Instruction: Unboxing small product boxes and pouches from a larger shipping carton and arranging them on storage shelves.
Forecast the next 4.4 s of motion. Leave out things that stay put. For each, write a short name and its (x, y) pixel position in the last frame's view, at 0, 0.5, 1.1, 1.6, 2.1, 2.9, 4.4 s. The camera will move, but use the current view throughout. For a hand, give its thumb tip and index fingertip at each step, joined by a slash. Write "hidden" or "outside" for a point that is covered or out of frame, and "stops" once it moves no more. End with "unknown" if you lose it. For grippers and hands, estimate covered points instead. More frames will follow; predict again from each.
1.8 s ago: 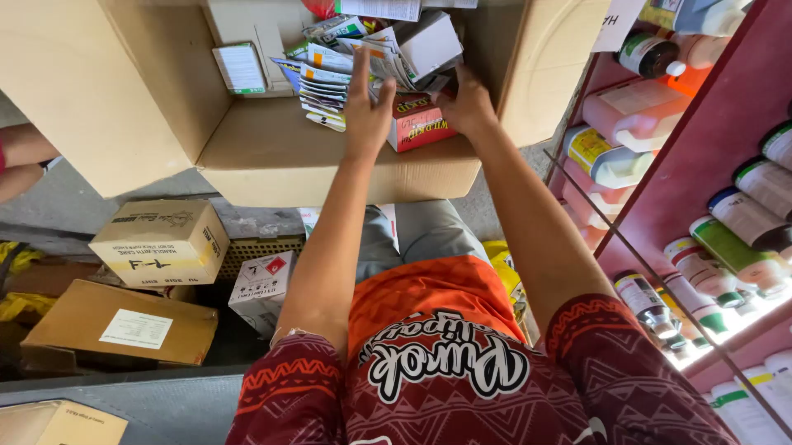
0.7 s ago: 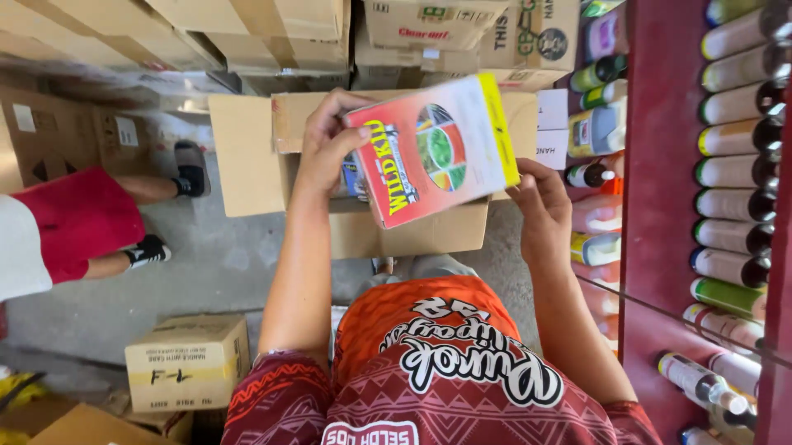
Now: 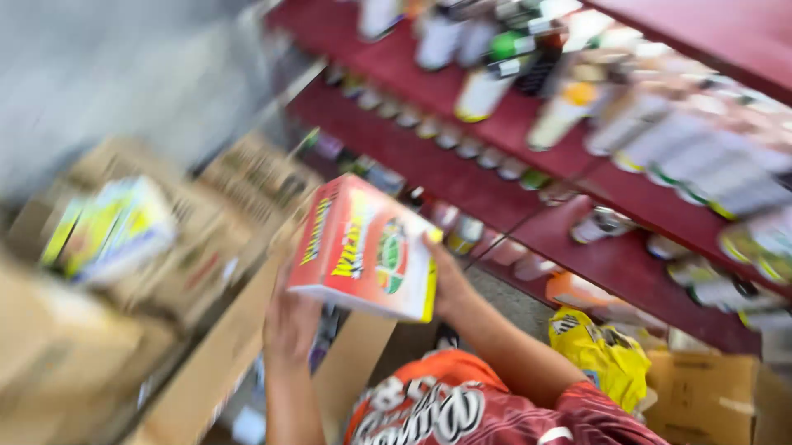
red Wild Kid box: (368, 251) (524, 178) outside outside outside outside outside
left hand: (269, 302)/(298, 252) (506, 215)/(478, 175) outside outside outside outside outside
right hand: (426, 234)/(395, 239) (581, 194)/(556, 184) outside outside outside outside outside

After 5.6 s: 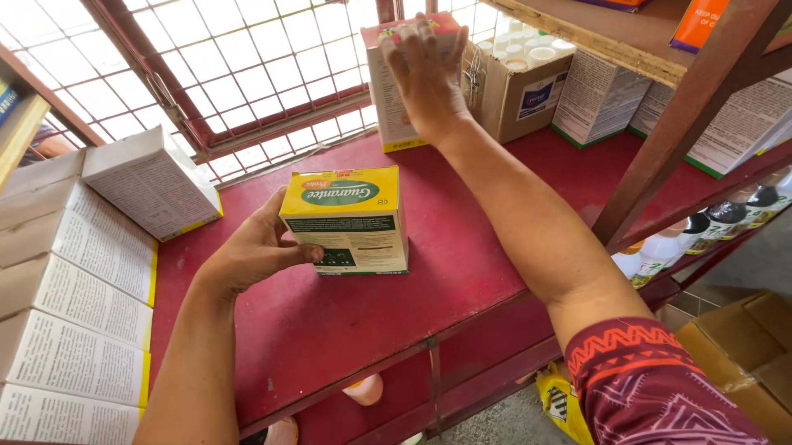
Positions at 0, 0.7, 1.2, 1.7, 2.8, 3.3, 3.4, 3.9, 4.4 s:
red Wild Kid box: (408, 84) (424, 88) (422, 81) (419, 52) stops
yellow and green Guarantee box: (349, 222) (347, 221) (364, 207) (433, 146) (445, 111) (449, 108) (446, 108) (441, 113) (427, 115)
left hand: (323, 259)/(319, 185) (324, 258)/(315, 186) (344, 234)/(323, 176) (423, 169)/(386, 136) (431, 144)/(388, 104) (415, 126)/(395, 111) (429, 142)/(387, 108) (442, 154)/(375, 104) (439, 155)/(375, 109)
right hand: (404, 117)/(381, 39) (426, 108)/(410, 31) (407, 88)/outside (464, 65)/(477, 71) (474, 60)/(482, 62) (482, 68)/(478, 65) (479, 69)/(474, 68) (472, 86)/(469, 82) (443, 99)/(437, 91)

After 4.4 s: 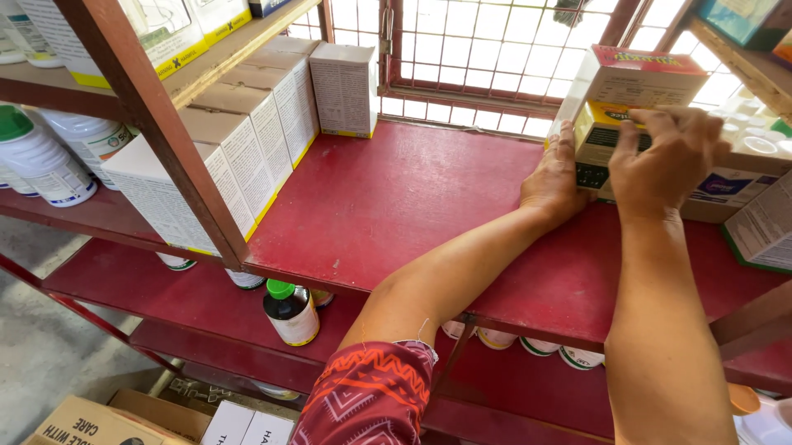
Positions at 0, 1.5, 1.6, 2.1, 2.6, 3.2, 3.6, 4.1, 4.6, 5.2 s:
yellow and green Guarantee box: (609, 146) hidden hidden hidden hidden hidden hidden hidden hidden (635, 156)
left hand: (593, 192)/(560, 120) outside outside outside outside outside outside outside outside outside
right hand: (635, 139)/(634, 130) outside outside outside outside outside outside outside outside outside

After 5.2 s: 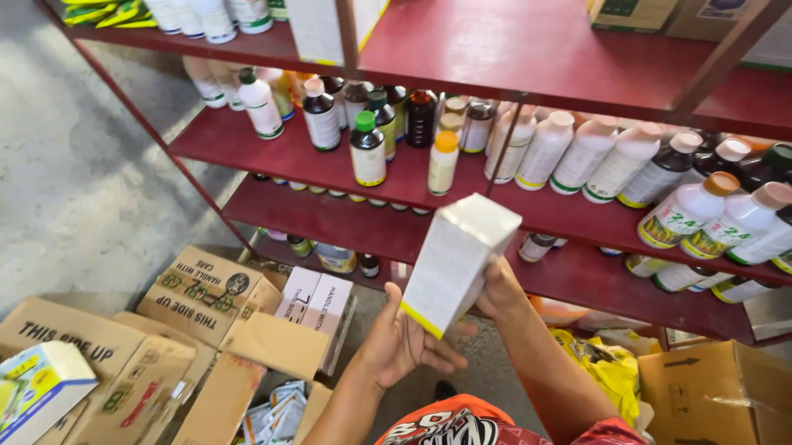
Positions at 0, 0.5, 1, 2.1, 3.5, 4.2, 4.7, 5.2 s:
white box with lime label and yellow base: (458, 265) (558, 54) (484, 15) outside outside outside outside outside
left hand: (387, 279)/(460, 296) (485, 141)/(489, 121) (478, 79)/(458, 41) outside outside outside outside (463, 56)/(439, 27)
right hand: (496, 278)/(449, 235) (590, 41)/(547, 38) (487, 8)/(512, 7) (445, 16)/(446, 6) (441, 5)/outside (427, 13)/(432, 3) outside (445, 69)/(451, 33)

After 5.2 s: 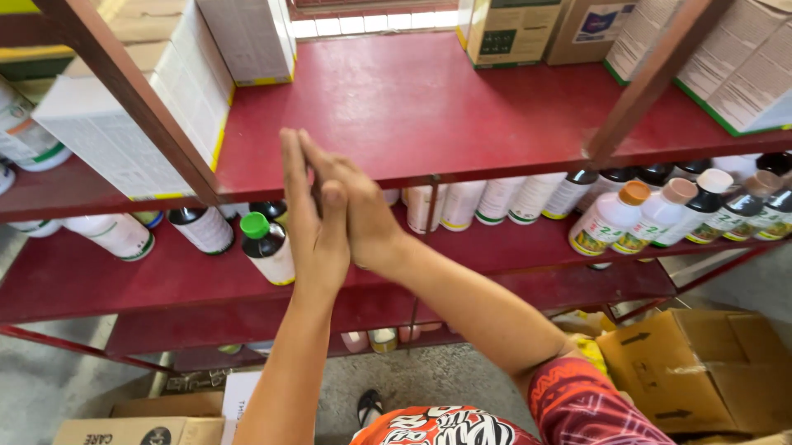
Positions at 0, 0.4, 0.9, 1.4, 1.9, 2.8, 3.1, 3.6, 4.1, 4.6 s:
left hand: (334, 188)/(288, 134) (359, 348)/(300, 296) outside outside outside outside outside outside outside outside
right hand: (317, 187)/(308, 135) (337, 345)/(316, 289) outside outside outside outside outside outside outside outside

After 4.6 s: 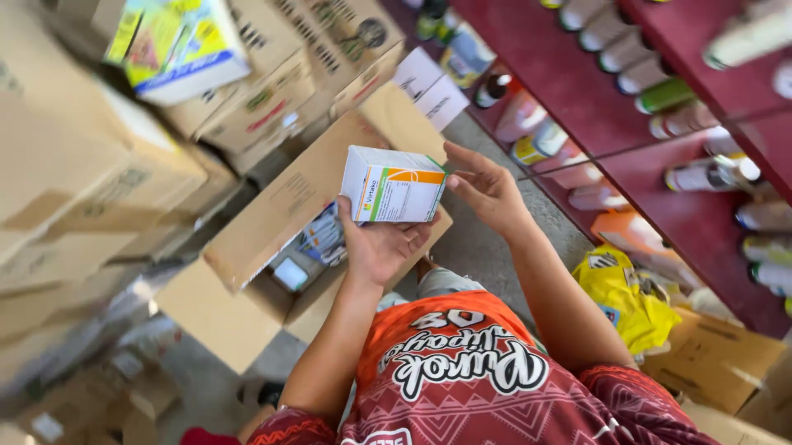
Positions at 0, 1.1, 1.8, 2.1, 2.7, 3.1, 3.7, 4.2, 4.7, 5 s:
white box with orange stripe and green base: (394, 185) outside outside outside outside outside outside outside hidden hidden
left hand: (332, 198)/(410, 186) outside outside outside outside outside outside outside outside (625, 171)/(578, 134)
right hand: (451, 181)/(451, 146) outside outside outside outside outside outside outside (714, 177)/(724, 154) (554, 184)/(550, 166)

